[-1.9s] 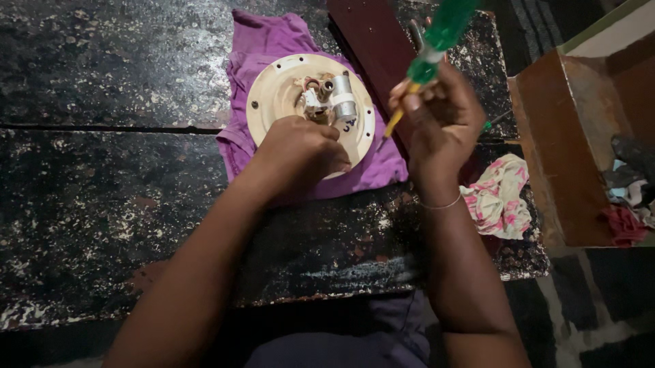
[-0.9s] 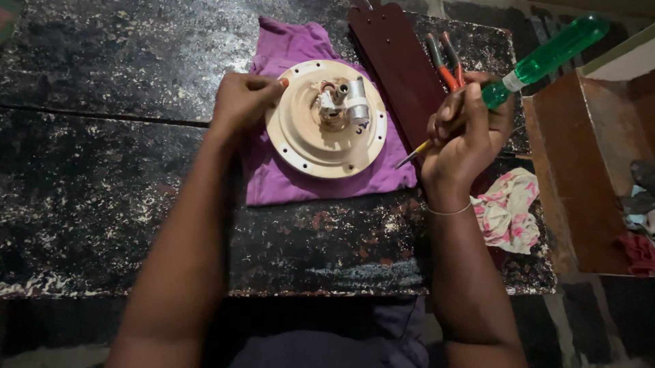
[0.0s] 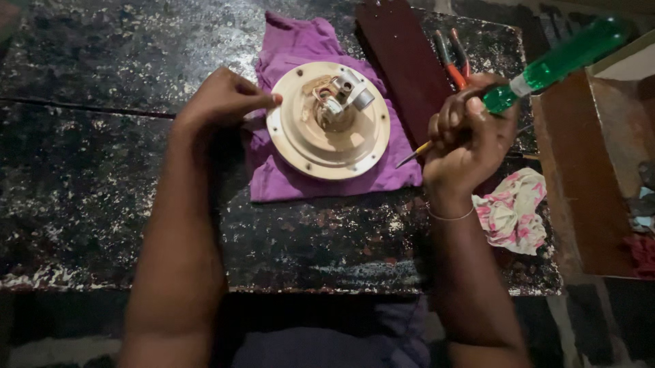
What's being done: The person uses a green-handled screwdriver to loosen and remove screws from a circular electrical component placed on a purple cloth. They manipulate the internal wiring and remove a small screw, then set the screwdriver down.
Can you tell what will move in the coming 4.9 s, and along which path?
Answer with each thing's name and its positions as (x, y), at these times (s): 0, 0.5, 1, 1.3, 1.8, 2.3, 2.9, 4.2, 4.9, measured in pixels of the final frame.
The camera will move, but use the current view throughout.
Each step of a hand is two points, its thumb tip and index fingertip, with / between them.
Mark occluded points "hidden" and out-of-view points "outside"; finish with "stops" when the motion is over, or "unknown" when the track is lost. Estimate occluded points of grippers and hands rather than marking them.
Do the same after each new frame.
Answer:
large green-handled screwdriver with yellow shaft: (500, 99) (436, 99) (419, 94) (428, 97) (421, 111) (419, 117) (412, 117) (403, 159) (401, 145)
left hand: (277, 104)/(265, 105) (286, 85)/(276, 91) (281, 76)/(275, 80) (281, 78)/(277, 81) (282, 78)/(277, 82) (283, 78)/(278, 84) (283, 78)/(281, 85) (286, 76)/(278, 84) (288, 78)/(281, 87)
right hand: (471, 104)/(473, 90) (406, 107)/(415, 87) (388, 109)/(392, 101) (394, 111)/(394, 111) (387, 125)/(386, 126) (386, 131)/(387, 130) (381, 126)/(398, 99) (410, 177)/(394, 167) (409, 158)/(394, 164)

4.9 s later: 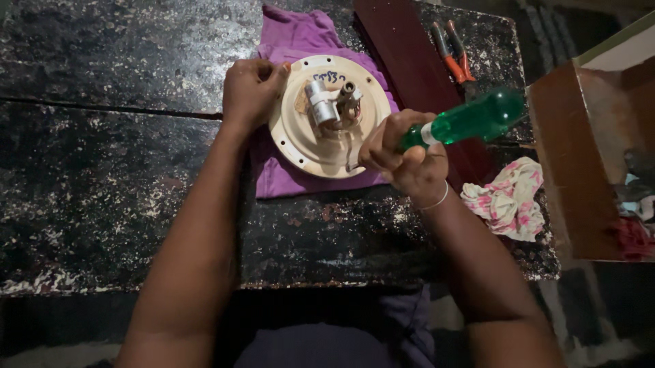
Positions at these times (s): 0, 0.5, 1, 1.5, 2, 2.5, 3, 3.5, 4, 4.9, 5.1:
large green-handled screwdriver with yellow shaft: (414, 137) (442, 133) (457, 116) (474, 128) (450, 121) (441, 125) (435, 119) (432, 124) (435, 136) (382, 138) (428, 125)
right hand: (424, 151)/(405, 157) (487, 133)/(425, 144) (496, 118)/(519, 69) (560, 124)/(499, 111) (512, 118)/(474, 106) (497, 119)/(467, 105) (489, 99)/(458, 90) (491, 117)/(452, 105) (466, 129)/(446, 124) (387, 148)/(380, 157) (463, 106)/(450, 119)

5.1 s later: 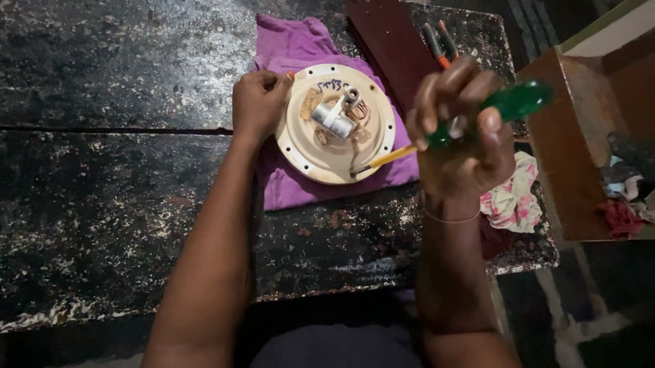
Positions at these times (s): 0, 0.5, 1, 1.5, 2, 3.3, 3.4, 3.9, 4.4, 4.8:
large green-handled screwdriver with yellow shaft: (441, 135) (444, 109) (441, 103) (422, 123) (418, 116) (416, 117) (407, 124) (472, 101) (458, 108) (452, 104)
round cream fan motor housing: (335, 124) (342, 124) (347, 127) stops
left hand: (291, 74)/(283, 84) (290, 72)/(284, 82) (288, 72)/(282, 83) (288, 74)/(279, 88) (288, 74)/(280, 86) (288, 75)/(280, 85) (286, 74)/(280, 85) (284, 74)/(277, 86) (282, 78)/(276, 85) (273, 72)/(277, 84)
right hand: (475, 117)/(461, 128) (398, 123)/(417, 112) (395, 118)/(522, 33) (404, 123)/(489, 46) (388, 127)/(417, 66) (443, 107)/(401, 131) (431, 123)/(395, 143) (521, 89)/(456, 109) (506, 93)/(445, 115) (499, 90)/(439, 116)

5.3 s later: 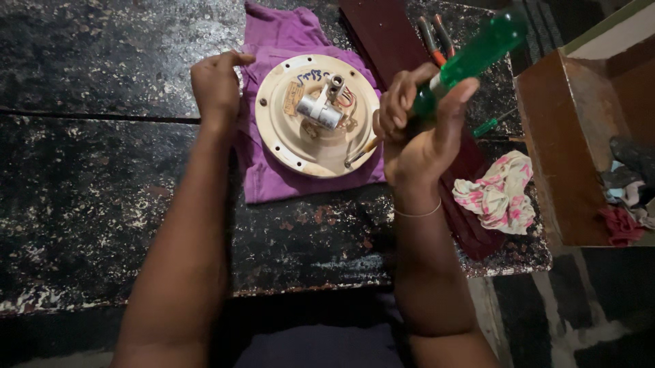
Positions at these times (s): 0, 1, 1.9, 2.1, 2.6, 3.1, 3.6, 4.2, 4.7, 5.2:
large green-handled screwdriver with yellow shaft: (425, 101) (424, 94) (407, 113) (404, 121) (399, 111) (397, 111) (407, 106) (408, 115) (399, 113) (396, 116)
left hand: (231, 50)/(249, 54) (259, 66)/(259, 75) (261, 69)/(261, 80) stops
right hand: (472, 90)/(409, 115) (404, 80)/(432, 61) (403, 116)/(427, 68) (405, 130)/(433, 74) (386, 111)/(405, 63) (392, 109)/(411, 64) (410, 103)/(430, 56) (423, 116)/(439, 58) (376, 119)/(417, 66) (384, 115)/(430, 57)

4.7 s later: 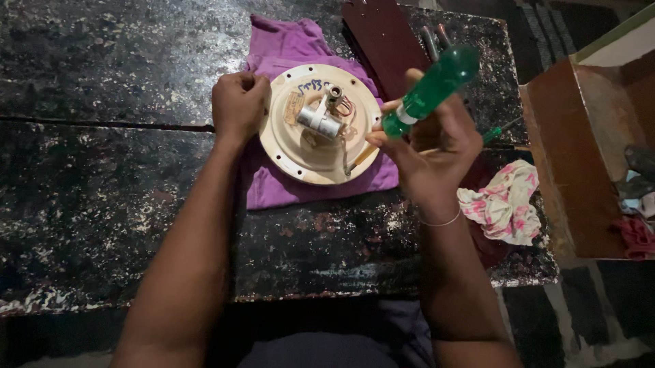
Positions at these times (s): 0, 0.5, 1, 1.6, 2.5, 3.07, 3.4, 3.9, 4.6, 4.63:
large green-handled screwdriver with yellow shaft: (396, 124) (391, 127) (397, 127) (386, 130) (410, 114) (405, 116) (399, 115) (404, 113) (404, 123) (404, 123)
left hand: (264, 78)/(264, 89) (264, 79)/(265, 89) (262, 79)/(264, 90) (277, 79)/(273, 75) stops
right hand: (373, 128)/(413, 77) (380, 126)/(423, 69) (371, 132)/(436, 65) (387, 133)/(398, 97) (391, 123)/(432, 69) (399, 117)/(424, 79) (404, 122)/(419, 75) (391, 119)/(417, 71) (382, 130)/(412, 89) (382, 130)/(412, 89)

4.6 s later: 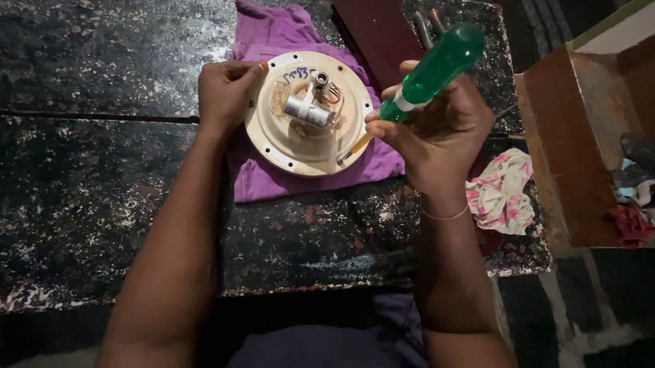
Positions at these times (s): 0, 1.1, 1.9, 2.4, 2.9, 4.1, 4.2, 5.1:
large green-handled screwdriver with yellow shaft: (395, 110) (398, 112) (403, 98) (500, 58) (454, 70) (459, 84) (457, 84) (430, 113)
left hand: (263, 66)/(262, 67) (243, 49)/(259, 61) (265, 71)/(264, 64) (246, 96)/(229, 112) (254, 82)/(246, 96) (261, 65)/(254, 71) (261, 65)/(255, 73) (264, 66)/(262, 76)
right hand: (372, 117)/(403, 74) (378, 122)/(394, 82) (411, 101)/(416, 66) (512, 60)/(517, 43) (464, 67)/(487, 33) (463, 79)/(516, 54) (458, 81)/(513, 52) (466, 115)/(437, 87)

